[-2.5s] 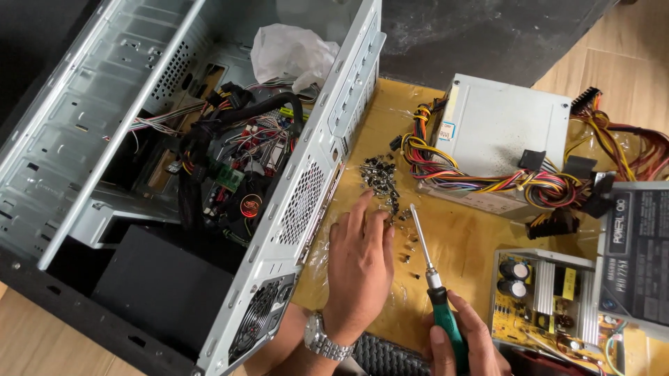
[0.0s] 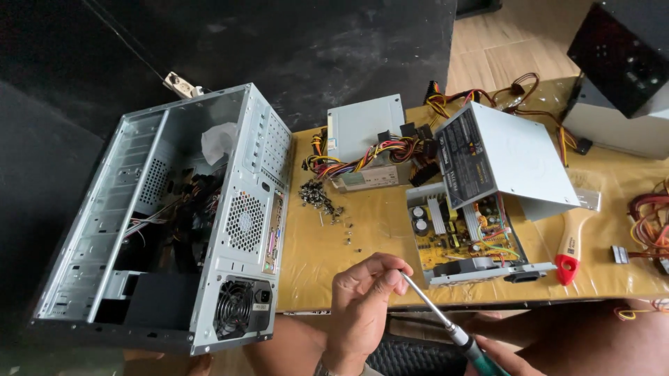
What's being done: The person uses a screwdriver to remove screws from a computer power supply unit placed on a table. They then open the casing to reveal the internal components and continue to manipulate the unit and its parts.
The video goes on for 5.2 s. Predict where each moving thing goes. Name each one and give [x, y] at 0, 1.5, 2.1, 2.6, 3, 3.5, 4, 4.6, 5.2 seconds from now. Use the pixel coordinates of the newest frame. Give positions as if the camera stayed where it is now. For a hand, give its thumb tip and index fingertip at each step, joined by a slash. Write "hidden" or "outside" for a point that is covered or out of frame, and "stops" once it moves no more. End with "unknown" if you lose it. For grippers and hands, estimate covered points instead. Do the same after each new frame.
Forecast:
green-handled screwdriver: [457, 333] [558, 365] [543, 362] [555, 362] [550, 362] [549, 361] [551, 365] [549, 362] [545, 366]
small metal screw: [401, 273] [553, 278] [546, 276] [514, 272] [518, 274] [519, 275] [519, 276] [518, 276] [509, 283]
left hand: [397, 275]/[405, 267] [544, 279]/[556, 258] [531, 282]/[559, 257] [534, 276]/[559, 253] [535, 272]/[559, 251] [533, 275]/[541, 263] [533, 269]/[540, 265] [550, 268]/[553, 260] [576, 270]/[566, 273]
right hand: outside/[478, 335] outside/[558, 361] outside/[538, 356] outside/[545, 364] outside/[541, 372] outside [571, 374]/outside [568, 367]/[527, 372] [561, 374]/[526, 373]

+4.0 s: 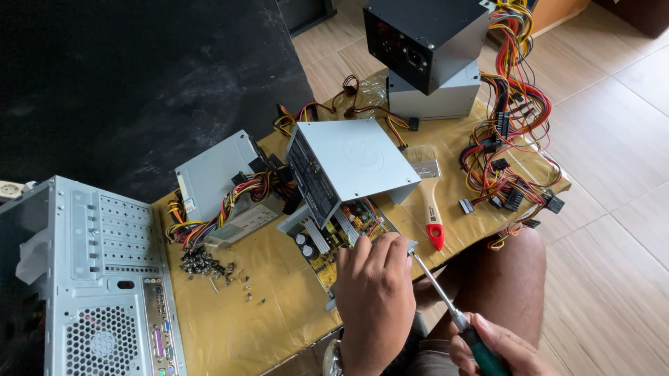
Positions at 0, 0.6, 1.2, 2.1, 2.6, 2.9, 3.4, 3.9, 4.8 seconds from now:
left hand: [404, 253]/[405, 249] [411, 250]/[408, 243] [421, 249]/[418, 252] [419, 252]/[417, 252] [412, 247]/[414, 247] [412, 244]/[413, 239] [416, 245]/[412, 237] [418, 246]/[411, 235] [415, 243]/[406, 231]
right hand: [475, 321]/[460, 340] [470, 316]/[446, 337] [470, 324]/[447, 337] [466, 324]/[439, 333] [472, 332]/[462, 356] [477, 330]/[457, 346] [475, 330]/[462, 347] [476, 324]/[455, 345] [468, 326]/[468, 340]

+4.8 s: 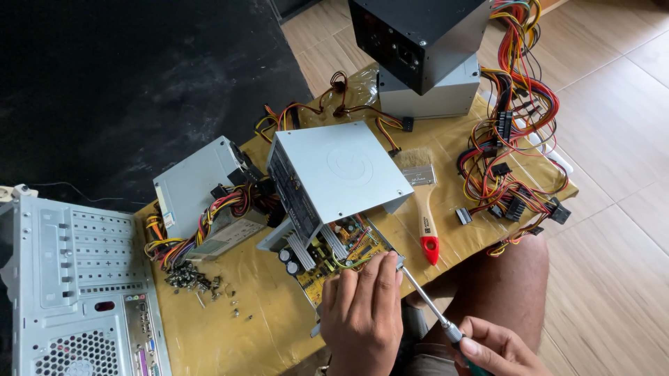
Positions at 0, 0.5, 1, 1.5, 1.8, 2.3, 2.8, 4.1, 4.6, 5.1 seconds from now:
left hand: [400, 266]/[391, 252] [399, 266]/[391, 250] [398, 265]/[390, 249] [398, 264]/[391, 249] [397, 263]/[390, 249] [400, 267]/[389, 250] [385, 266]/[383, 262] [385, 270]/[385, 262] [383, 269]/[383, 261] [389, 276]/[377, 263]

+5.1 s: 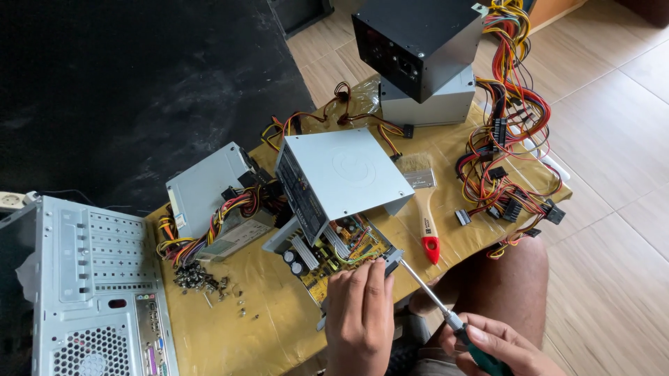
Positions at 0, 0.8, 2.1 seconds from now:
right hand: [467, 330]/[459, 346] [470, 324]/[450, 342] [476, 323]/[448, 324]

